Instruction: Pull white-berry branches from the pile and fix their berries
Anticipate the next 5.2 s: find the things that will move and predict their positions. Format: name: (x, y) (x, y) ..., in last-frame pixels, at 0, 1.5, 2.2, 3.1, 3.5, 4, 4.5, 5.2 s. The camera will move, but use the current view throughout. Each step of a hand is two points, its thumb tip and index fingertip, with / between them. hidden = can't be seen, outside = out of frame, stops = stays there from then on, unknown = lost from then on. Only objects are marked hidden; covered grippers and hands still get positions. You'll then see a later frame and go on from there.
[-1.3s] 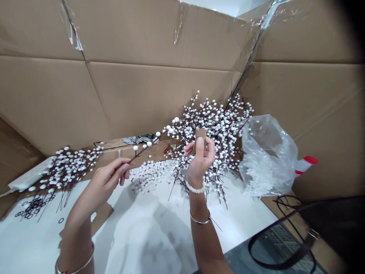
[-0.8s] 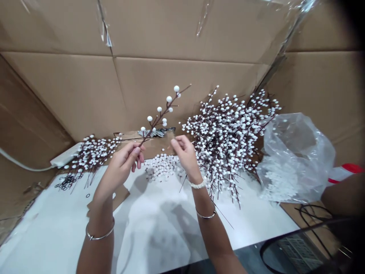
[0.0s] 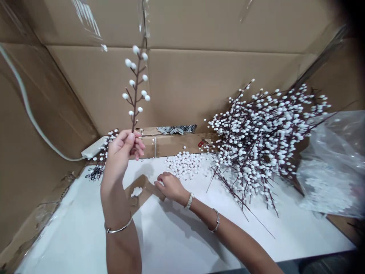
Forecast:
white-berry branch: (136, 91) (211, 108) (244, 100) (193, 117) (199, 112) (200, 114) (199, 116) (206, 115)
small brown cardboard piece: (157, 191) hidden hidden (184, 201) stops
white foam berry: hidden hidden hidden (185, 138) (198, 142) (200, 143) stops
left hand: (137, 133)/(140, 138) (213, 147)/(208, 147) (182, 171)/(181, 170) (189, 141)/(181, 134) (200, 145)/(192, 139) (205, 146)/(194, 141) (201, 148)/(195, 143) (200, 148)/(194, 143)
right hand: (157, 182)/(157, 184) (206, 138)/(192, 139) (234, 132)/(225, 135) (206, 148)/(201, 155) (205, 150)/(199, 153) (207, 149)/(202, 154) (208, 151)/(203, 153) (214, 152)/(208, 158)

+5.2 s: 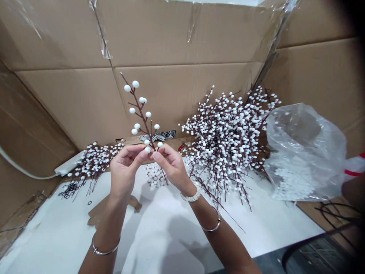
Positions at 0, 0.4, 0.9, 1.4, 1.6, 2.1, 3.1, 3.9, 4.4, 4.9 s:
white-berry branch: (145, 122) (142, 124) (144, 124) (144, 124) (145, 125) (142, 126) (168, 123) (196, 128) (191, 128) (165, 140)
left hand: (146, 151)/(143, 147) (146, 150)/(142, 147) (148, 150)/(144, 147) (149, 151)/(145, 148) (149, 152)/(145, 149) (149, 154)/(145, 150) (165, 165)/(165, 165) (163, 174)/(165, 173) (162, 169)/(165, 170) (147, 149)/(144, 141)
right hand: (155, 154)/(155, 159) (154, 154)/(153, 159) (155, 153)/(156, 159) (155, 154)/(156, 160) (155, 154)/(156, 160) (154, 155)/(156, 161) (175, 138)/(170, 138) (191, 131)/(192, 131) (185, 133)/(185, 133) (161, 145)/(164, 147)

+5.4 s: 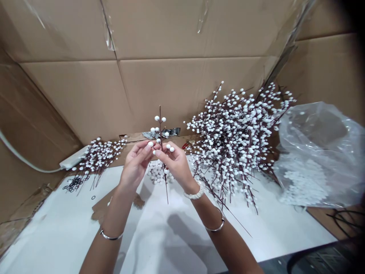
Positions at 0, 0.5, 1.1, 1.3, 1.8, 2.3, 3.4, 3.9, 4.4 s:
white-berry branch: (162, 145) (162, 145) (163, 147) (163, 146) (162, 145) (165, 142) (179, 150) (176, 150) (173, 152)
left hand: (153, 147)/(148, 142) (154, 148)/(151, 144) (156, 149)/(151, 146) (155, 149)/(151, 146) (155, 151)/(151, 147) (153, 150)/(150, 140) (157, 173)/(160, 173) stops
right hand: (156, 151)/(156, 150) (156, 151)/(157, 151) (158, 150)/(161, 155) (157, 151)/(161, 155) (156, 151)/(158, 152) (159, 147)/(159, 147) (181, 133)/(182, 136) (175, 138)/(174, 139) (171, 140)/(170, 140)

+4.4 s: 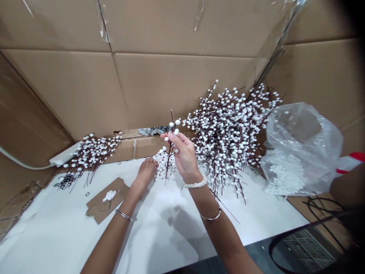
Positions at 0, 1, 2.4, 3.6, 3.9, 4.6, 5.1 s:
white-berry branch: (170, 146) (156, 149) (152, 147) (152, 147) (149, 147) stops
white foam berry: hidden (145, 146) (142, 143) (143, 145) (140, 144) stops
left hand: (155, 168)/(157, 168) (147, 148)/(144, 141) (143, 147)/(140, 141) (146, 150)/(140, 145) (143, 149)/(137, 145) (137, 146)/(131, 144) (139, 147)/(133, 144)
right hand: (168, 134)/(167, 135) (153, 147)/(153, 146) (148, 149)/(150, 150) (149, 151)/(148, 148) (145, 152)/(146, 149) (142, 155)/(144, 153) (144, 153)/(144, 150)

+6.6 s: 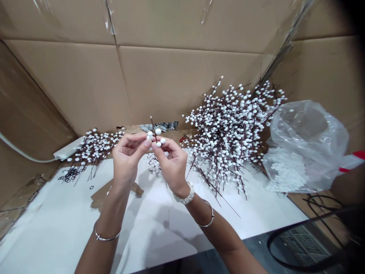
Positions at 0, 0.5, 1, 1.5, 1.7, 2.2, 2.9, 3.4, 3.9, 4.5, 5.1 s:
white-berry branch: (157, 142) (154, 142) (157, 142) (165, 149) (172, 154) (190, 149) (175, 156) (169, 159) (168, 166) (171, 171) (169, 171)
white foam berry: hidden hidden hidden hidden hidden hidden (159, 149) (158, 143) (152, 139) (156, 141) (156, 142)
left hand: (151, 142)/(144, 139) (149, 143)/(142, 136) (161, 150)/(160, 151) (168, 155)/(165, 157) (162, 148)/(164, 152) (155, 173)/(155, 172) (162, 154)/(160, 142) (162, 149)/(157, 139) (151, 140)/(149, 136) (155, 142)/(152, 138) (157, 145)/(152, 141)
right hand: (153, 145)/(153, 145) (150, 145)/(150, 145) (154, 141)/(154, 134) (169, 135)/(170, 137) (178, 131)/(176, 134) (200, 125)/(194, 129) (181, 133)/(180, 141) (171, 139)/(170, 147) (162, 146)/(161, 155) (160, 148)/(161, 156) (160, 148)/(159, 154)

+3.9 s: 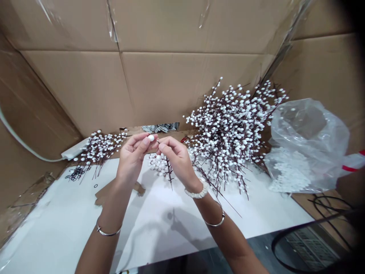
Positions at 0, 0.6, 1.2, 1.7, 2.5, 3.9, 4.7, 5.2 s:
white-berry branch: (166, 163) (169, 168) (167, 167) (165, 166) (166, 161) (164, 161) (160, 132) (94, 140)
white foam berry: (151, 138) (155, 139) (155, 141) (152, 140) (152, 139) (153, 141) (166, 110) hidden
left hand: (151, 139)/(149, 135) (155, 140)/(152, 137) (156, 143)/(152, 139) (152, 141)/(149, 137) (152, 139)/(148, 136) (155, 141)/(151, 137) (162, 146)/(161, 148) (96, 137)/(90, 141)
right hand: (160, 144)/(159, 153) (159, 145)/(160, 153) (158, 146)/(158, 151) (156, 148)/(157, 154) (157, 147)/(156, 151) (156, 146)/(154, 151) (183, 126)/(177, 123) (173, 135)/(167, 131)

